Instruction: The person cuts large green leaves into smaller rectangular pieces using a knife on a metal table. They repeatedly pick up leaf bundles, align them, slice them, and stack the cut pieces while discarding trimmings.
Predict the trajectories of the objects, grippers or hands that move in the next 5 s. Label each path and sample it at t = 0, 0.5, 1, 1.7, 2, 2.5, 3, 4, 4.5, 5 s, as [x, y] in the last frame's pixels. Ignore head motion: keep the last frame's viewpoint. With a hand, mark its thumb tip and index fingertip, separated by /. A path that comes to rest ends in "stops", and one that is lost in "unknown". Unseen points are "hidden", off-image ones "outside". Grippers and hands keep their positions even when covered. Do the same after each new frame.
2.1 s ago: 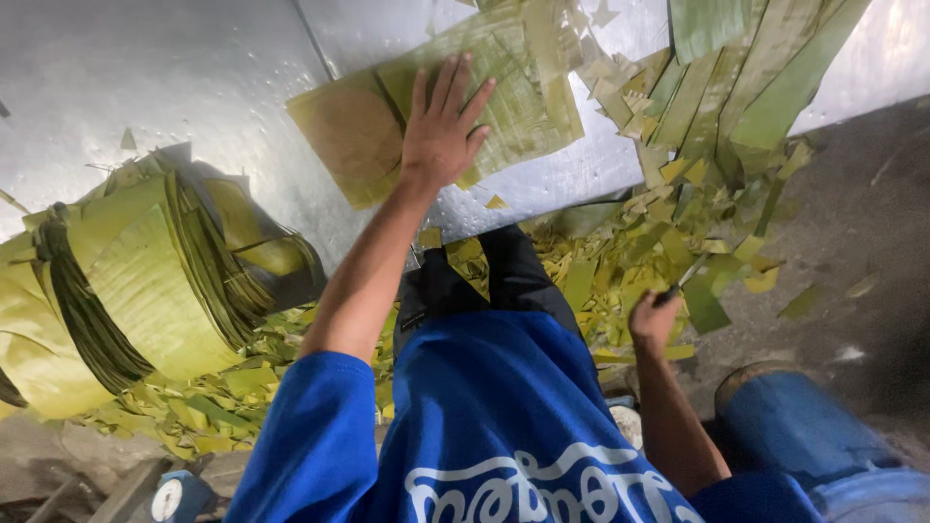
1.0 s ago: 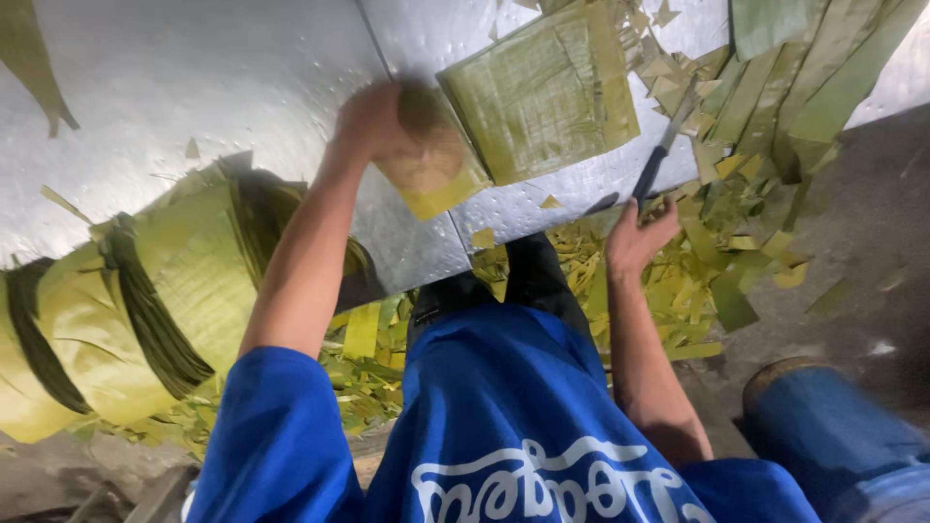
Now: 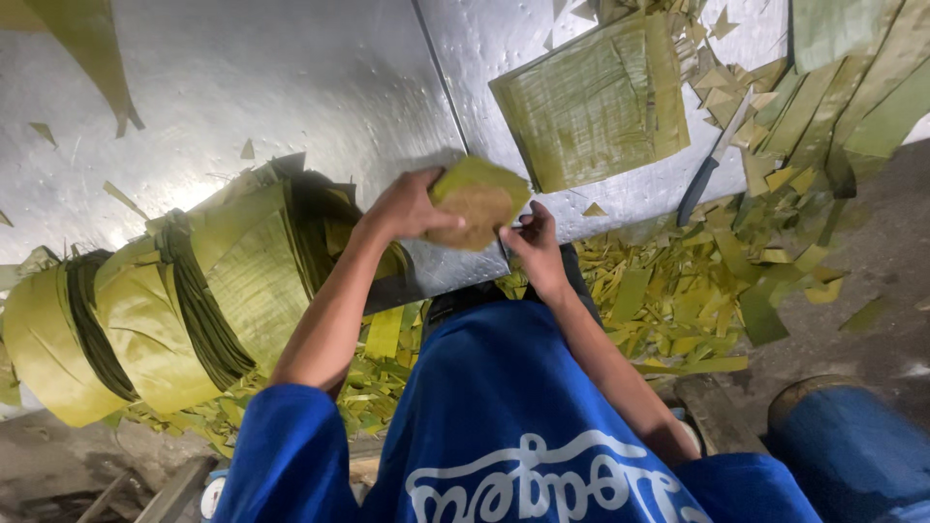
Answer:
round wooden template: [474, 212] [620, 112] [612, 95] [587, 126] [563, 208] [535, 242] [554, 242] [599, 216] [595, 226] [590, 230]
stack of cut banana leaf squares: [478, 200] [618, 130] [621, 107] [600, 110] [567, 184] [537, 226] [553, 225] [618, 202] [619, 212] [612, 216]
left hand: [461, 229]/[452, 182] [603, 123]/[600, 64] [599, 103]/[571, 60] [570, 155]/[540, 127] [552, 229]/[539, 226] [535, 254]/[552, 241] [555, 255]/[552, 239] [586, 219]/[585, 198] [591, 235]/[588, 221] [583, 235]/[579, 223]
right hand: [505, 233]/[532, 204] [632, 164]/[638, 141] [621, 137]/[631, 132] [615, 156]/[652, 147] [592, 205]/[611, 194] [567, 224]/[567, 221] [572, 249]/[575, 224] [610, 235]/[619, 214] [598, 238]/[607, 217] [593, 241]/[600, 224]

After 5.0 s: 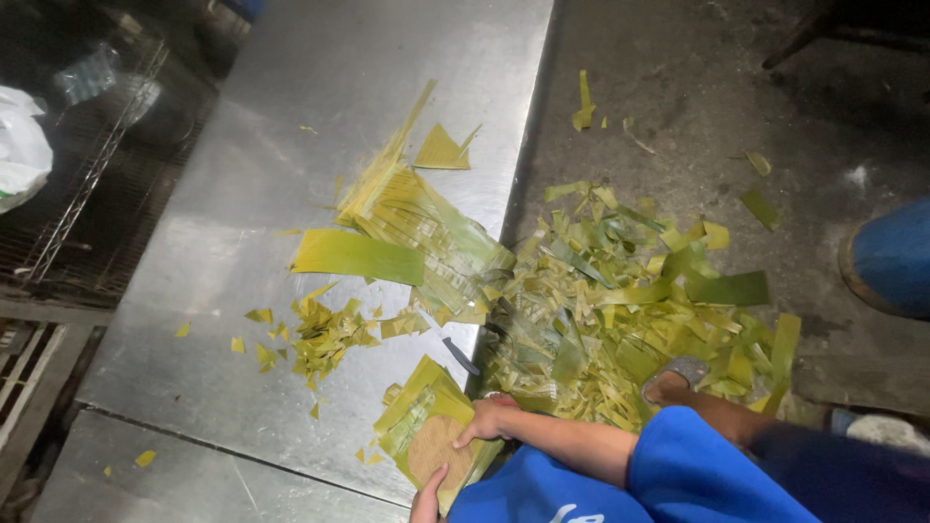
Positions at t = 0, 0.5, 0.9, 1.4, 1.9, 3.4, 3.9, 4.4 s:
round wooden template: [440, 452] [431, 463] hidden hidden hidden [400, 470] [398, 481] [396, 486]
stack of cut banana leaf squares: [433, 433] [421, 446] [468, 426] [470, 390] [473, 428] [435, 408] [434, 419] [430, 426]
left hand: [444, 458]/[449, 449] [439, 475]/[428, 466] [461, 491]/[426, 491] [467, 485]/[433, 482] [461, 521]/outside [387, 505]/[363, 488] [389, 508]/[357, 492] [384, 519]/[352, 502]
right hand: [455, 448]/[458, 430] [450, 458]/[445, 426] [462, 453]/[448, 431] [475, 450]/[457, 442] [463, 495]/[448, 474] [424, 492]/[429, 492] [424, 496]/[427, 497] [419, 506]/[423, 504]

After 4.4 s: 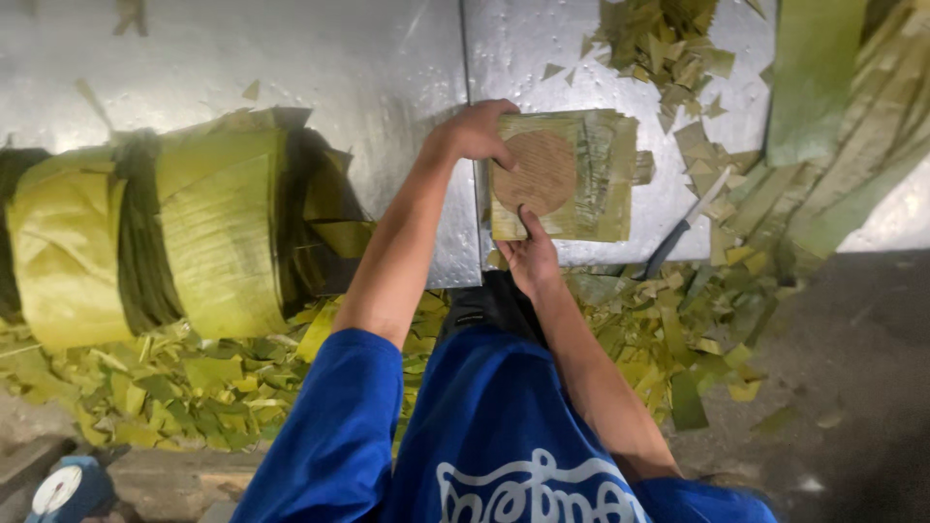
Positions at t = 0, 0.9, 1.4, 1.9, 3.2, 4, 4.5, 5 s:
black-handled knife: [686, 222] [686, 222] [692, 200] [666, 206] [589, 176] [609, 194] [576, 161] [586, 268]
stack of cut banana leaf squares: [561, 176] [573, 164] [580, 150] stops
left hand: [510, 169]/[514, 113] [557, 152]/[550, 109] [567, 161]/[564, 122] [569, 159]/[562, 116] [572, 160]/[571, 120] [570, 154]/[571, 113] [566, 162]/[567, 120] [572, 147]/[570, 108]
right hand: [526, 211]/[516, 204] [634, 251]/[634, 249] [655, 231]/[693, 221] [652, 234]/[667, 209] [579, 224]/[600, 199] [592, 245]/[602, 244] [568, 197]/[584, 195] [574, 294]/[586, 291]

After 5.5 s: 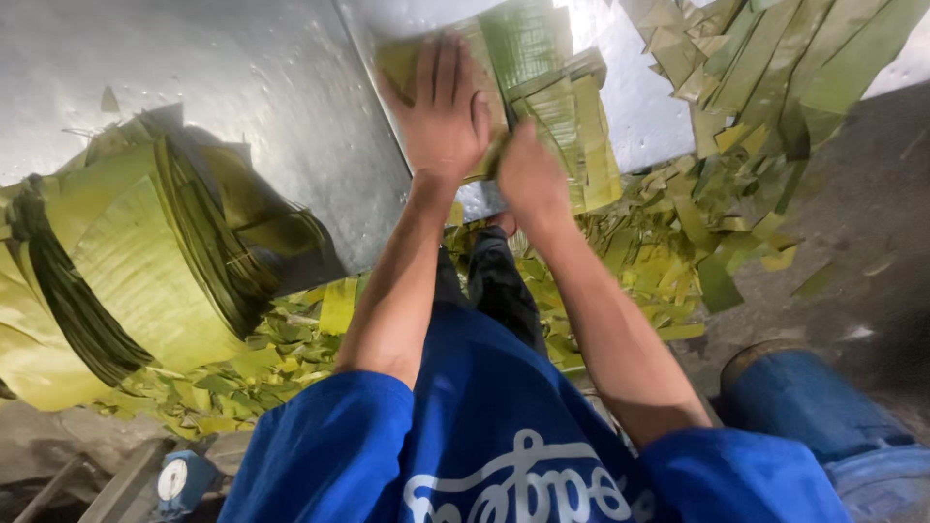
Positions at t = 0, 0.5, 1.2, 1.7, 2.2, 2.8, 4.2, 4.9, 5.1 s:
black-handled knife: [509, 113] [510, 105] [608, 129] [664, 85] [613, 138] [510, 168] [481, 97] [464, 92] [457, 102]
round wooden template: hidden hidden hidden hidden hidden [467, 114] [421, 103] [399, 85] [399, 85]
stack of cut banana leaf squares: [439, 102] [439, 102] [439, 102] [439, 102] [487, 101] [461, 99] [421, 88] [395, 85] [395, 85]
wide green leaf offcuts: [559, 105] [571, 88] [667, 93] [690, 45] [672, 67] stops
left hand: [478, 93]/[460, 44] [478, 92]/[460, 44] [477, 85]/[459, 42] [478, 80]/[457, 44] [503, 117]/[492, 63] [504, 66]/[501, 74] [426, 99]/[413, 42] [443, 113]/[426, 64] [439, 111]/[415, 55]
right hand: [508, 156]/[530, 141] [500, 153]/[522, 138] [585, 158]/[595, 163] [653, 114]/[656, 111] [591, 177]/[582, 175] [527, 192]/[527, 184] [494, 144]/[499, 131] [477, 138]/[489, 128] [474, 143]/[484, 131]

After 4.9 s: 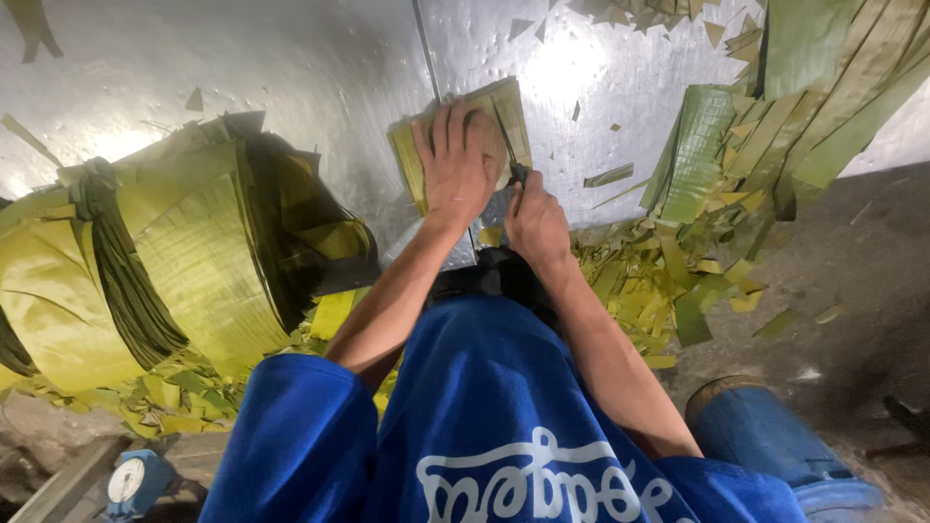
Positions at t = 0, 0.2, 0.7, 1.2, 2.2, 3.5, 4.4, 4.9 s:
black-handled knife: [509, 145] [501, 152] [515, 170] [520, 142] [523, 158] [507, 125] [535, 207] [488, 44]
left hand: [486, 161]/[478, 116] [482, 158]/[470, 106] [483, 138]/[470, 87] [481, 135]/[466, 104] [478, 143]/[467, 114] [488, 140]/[475, 112] [480, 134]/[471, 110] [478, 143]/[469, 115]
right hand: [516, 188]/[527, 180] [511, 192]/[523, 182] [521, 206]/[535, 189] [521, 181]/[534, 176] [520, 201]/[536, 186] [516, 183]/[526, 178] [531, 253]/[541, 236] [495, 63]/[493, 53]

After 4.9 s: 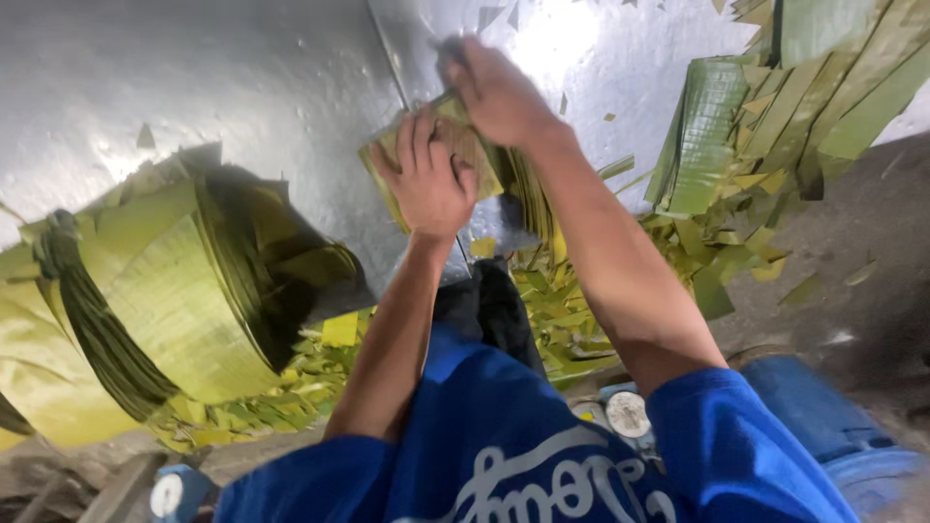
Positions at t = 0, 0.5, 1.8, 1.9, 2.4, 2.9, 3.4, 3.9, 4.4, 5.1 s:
black-handled knife: [453, 55] [586, 250] [499, 120] [500, 124] [508, 123] [515, 125] [521, 79] [545, 166] [536, 160] [531, 122]
round wooden template: [443, 157] [443, 157] [443, 158] [440, 153] [442, 160] [441, 151] [441, 152] [504, 113] [521, 103] [533, 98]
stack of cut banana leaf squares: [432, 163] [432, 163] [425, 167] [420, 162] [420, 169] [424, 160] [419, 159] [482, 117] [504, 100] [524, 97]
narrow yellow-green leaf offcuts: [533, 196] [553, 280] hidden hidden hidden hidden hidden hidden hidden hidden
left hand: [456, 160]/[443, 132] [459, 159]/[441, 134] [472, 164]/[459, 134] [472, 163]/[458, 138] [476, 165]/[461, 135] [474, 157]/[459, 126] [467, 148]/[451, 115] [525, 115]/[521, 79] [523, 105]/[531, 75] [530, 101]/[537, 74]
right hand: [463, 77]/[461, 63] [588, 267]/[592, 252] [526, 147]/[531, 139] [531, 150]/[535, 139] [522, 137]/[527, 131] [535, 140]/[545, 133] [532, 105]/[544, 93] [538, 201]/[549, 202] [523, 205]/[532, 212] [508, 184]/[521, 180]

